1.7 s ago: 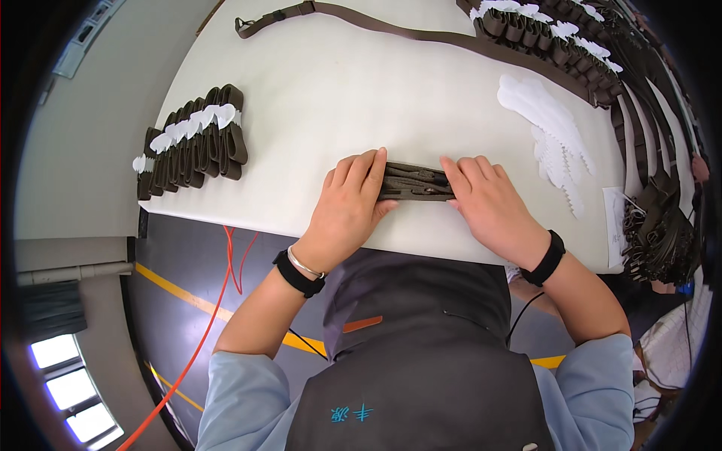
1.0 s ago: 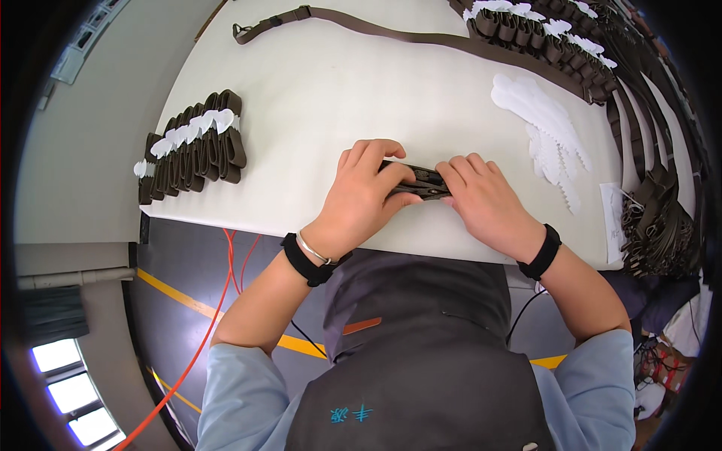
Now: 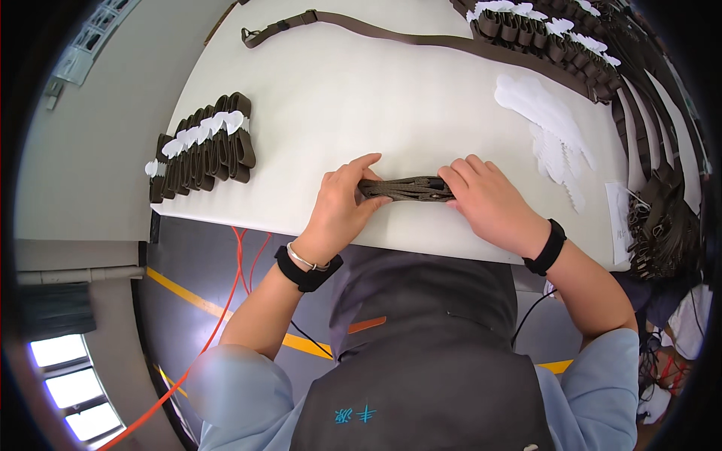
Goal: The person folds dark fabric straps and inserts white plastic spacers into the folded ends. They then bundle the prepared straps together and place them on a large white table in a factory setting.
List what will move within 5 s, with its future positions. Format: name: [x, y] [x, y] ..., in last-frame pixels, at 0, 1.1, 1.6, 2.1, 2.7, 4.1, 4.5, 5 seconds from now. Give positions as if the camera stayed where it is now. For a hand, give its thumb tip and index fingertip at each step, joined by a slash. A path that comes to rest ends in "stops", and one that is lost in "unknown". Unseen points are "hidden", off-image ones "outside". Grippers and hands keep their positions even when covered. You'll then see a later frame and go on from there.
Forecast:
folded dark strap: [408, 189] [437, 224] [426, 203] [460, 174] [521, 223] [479, 256] [482, 254] [492, 264]
white serrated plastic spacer: hidden [553, 113] [578, 116] [572, 77] [512, 208] [482, 252] [482, 252] [494, 258]
left hand: [384, 202]/[380, 164] [414, 245]/[404, 218] [406, 228]/[398, 209] [427, 209]/[426, 189] [483, 251]/[470, 182] [454, 273]/[467, 228] [456, 276]/[470, 228] [451, 277]/[457, 233]
right hand: [453, 201]/[446, 178] [554, 125]/[565, 119] [576, 111]/[579, 110] [585, 90]/[572, 77] [512, 213]/[490, 181] [485, 248]/[496, 248] [482, 240]/[498, 244] [469, 250]/[479, 241]

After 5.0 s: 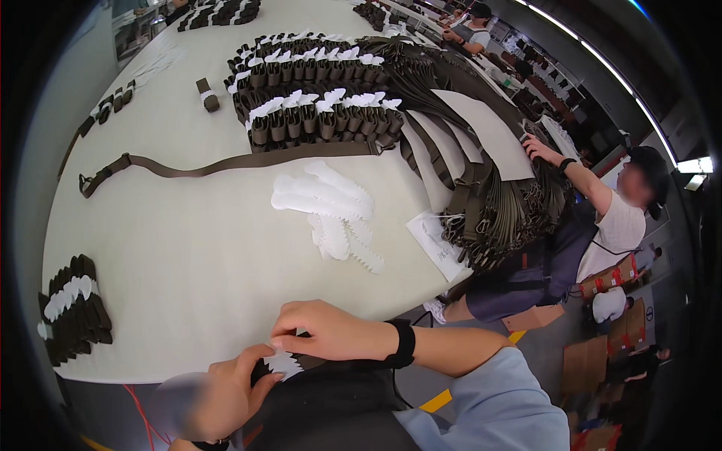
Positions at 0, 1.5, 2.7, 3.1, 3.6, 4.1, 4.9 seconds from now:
folded dark strap: [287, 363] [282, 355] [113, 271] [99, 272] stops
white serrated plastic spacer: [282, 360] [274, 358] [111, 270] [96, 265] stops
tied bundle of long dark straps: hidden [372, 100] [372, 100] [372, 100] [372, 100] [383, 104] [405, 9]
left hand: [281, 378]/[263, 345] [262, 340]/[262, 339] [124, 311]/[109, 288] [123, 319]/[115, 290] [195, 320]/[184, 294] [188, 293]/[180, 275] [370, 18]/[362, 35]
right hand: [277, 355]/[285, 343] [290, 370]/[297, 349] [305, 324]/[291, 291] [333, 322]/[325, 300] [368, 186]/[368, 175] [357, 110]/[361, 123] [376, 5]/[366, 26]

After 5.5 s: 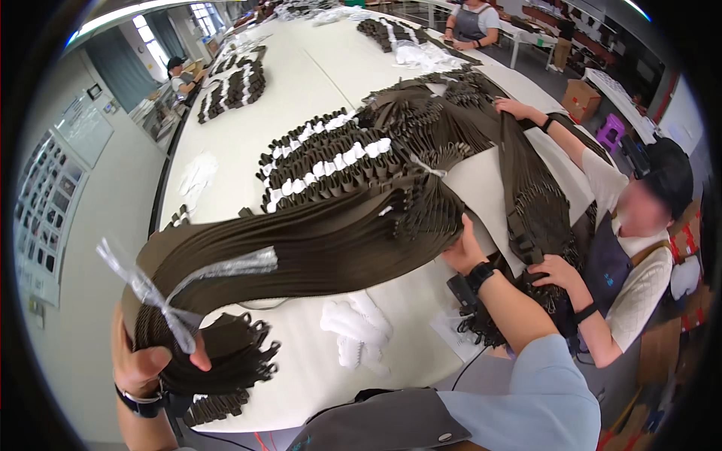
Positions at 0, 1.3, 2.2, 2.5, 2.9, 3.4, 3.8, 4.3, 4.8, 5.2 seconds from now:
tied bundle of long dark straps: [282, 254] [157, 191] [230, 175] stops
thick tied bundle of dark straps: hidden hidden [285, 259] [285, 259] [317, 269] [338, 254] [351, 240] [339, 246] [199, 274] [208, 319]
left hand: [163, 354]/[180, 294] [68, 240]/[80, 241] [205, 274]/[209, 271] [251, 283]/[249, 265] [266, 294]/[273, 297] [290, 304]/[267, 274] [289, 303]/[276, 283] [264, 295]/[256, 277] [150, 307]/[136, 287] [160, 333]/[155, 321]
right hand: [463, 215]/[435, 224] [183, 57]/[200, 56] [281, 253]/[283, 243] [282, 275]/[283, 271] [277, 330]/[285, 295] [467, 225]/[453, 195] [487, 184]/[479, 170] [515, 171]/[504, 153] [433, 216]/[418, 191] [368, 293]/[359, 275]

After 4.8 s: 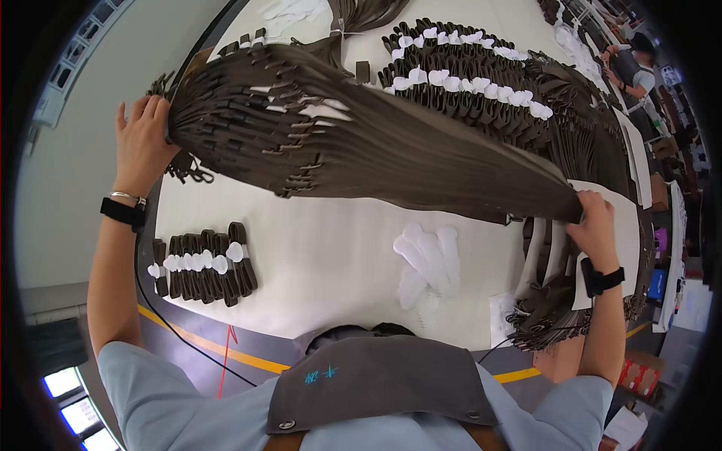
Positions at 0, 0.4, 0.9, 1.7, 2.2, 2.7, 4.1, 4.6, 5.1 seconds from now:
thick tied bundle of dark straps: [372, 141] [269, 188] [299, 184] [328, 195] [338, 191] stops
folded dark strap with white band: hidden [403, 164] [403, 164] [403, 164] [383, 148] [383, 145] [404, 149] [404, 160] [404, 160]
folded dark strap with white band: [363, 72] [363, 72] [363, 72] [363, 72] [363, 72] [363, 72] [363, 72] [366, 82] [382, 90]
left hand: [176, 140]/[167, 105] [169, 174]/[169, 157] [197, 185]/[198, 158] [390, 221]/[392, 187] [396, 169]/[375, 173] [390, 156]/[368, 154] [416, 148]/[399, 135] [369, 110]/[360, 93] [391, 121]/[381, 105]
right hand: [574, 226]/[579, 197] [475, 248]/[479, 226] [448, 250]/[455, 210] [448, 249]/[439, 225] [448, 241]/[442, 215] [443, 242]/[438, 216] [439, 243]/[437, 217] [441, 246]/[437, 220] [442, 249]/[436, 223]

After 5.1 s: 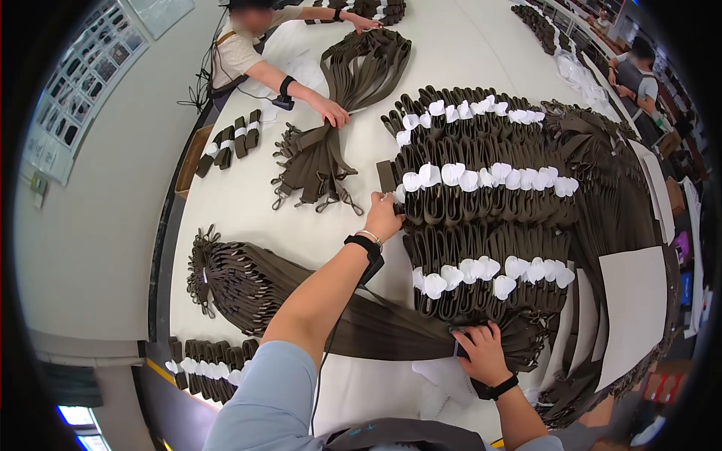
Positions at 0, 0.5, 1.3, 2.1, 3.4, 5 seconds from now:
folded dark strap with white band: [390, 187] [390, 191] [394, 204] [394, 204] hidden hidden
left hand: [403, 218]/[391, 198] [389, 223]/[379, 201] [338, 391]/[334, 361] [341, 407]/[343, 365] [560, 383]/[553, 366] [622, 397]/[635, 367]
right hand: [464, 357]/[457, 334] [462, 356]/[458, 330] [497, 411]/[513, 394] [479, 405]/[505, 395] outside [647, 314]/[651, 297]

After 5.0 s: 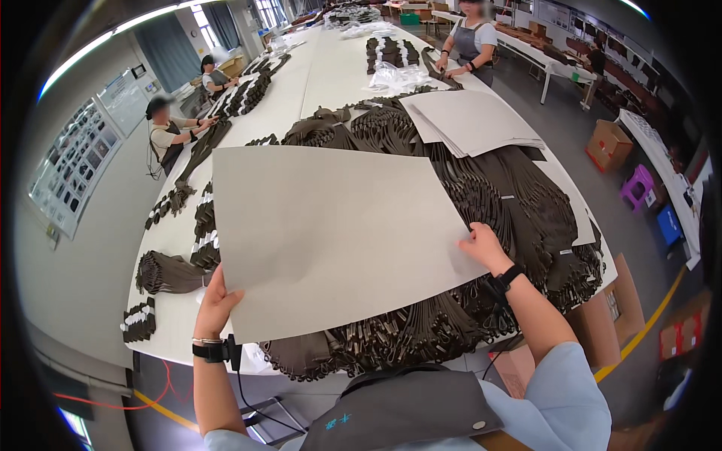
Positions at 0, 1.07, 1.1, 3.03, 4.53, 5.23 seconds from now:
large off-white paper sheet: [338, 237] [536, 121] [517, 134] [438, 165] hidden hidden
dark strap bundle with plastic bow: hidden [313, 211] [302, 223] [299, 230] [291, 205] [291, 205]
wide tied bundle of dark straps: hidden [353, 204] [353, 204] [353, 204] [259, 162] [313, 285]
left hand: [241, 296]/[235, 258] [295, 271]/[289, 264] [298, 274]/[290, 266] [275, 322]/[278, 301] [314, 168]/[341, 187] [242, 129]/[259, 130]
right hand: [457, 247]/[471, 227] [554, 173]/[546, 174] [556, 171]/[548, 173] [417, 231]/[433, 241] [263, 355]/[368, 272] outside

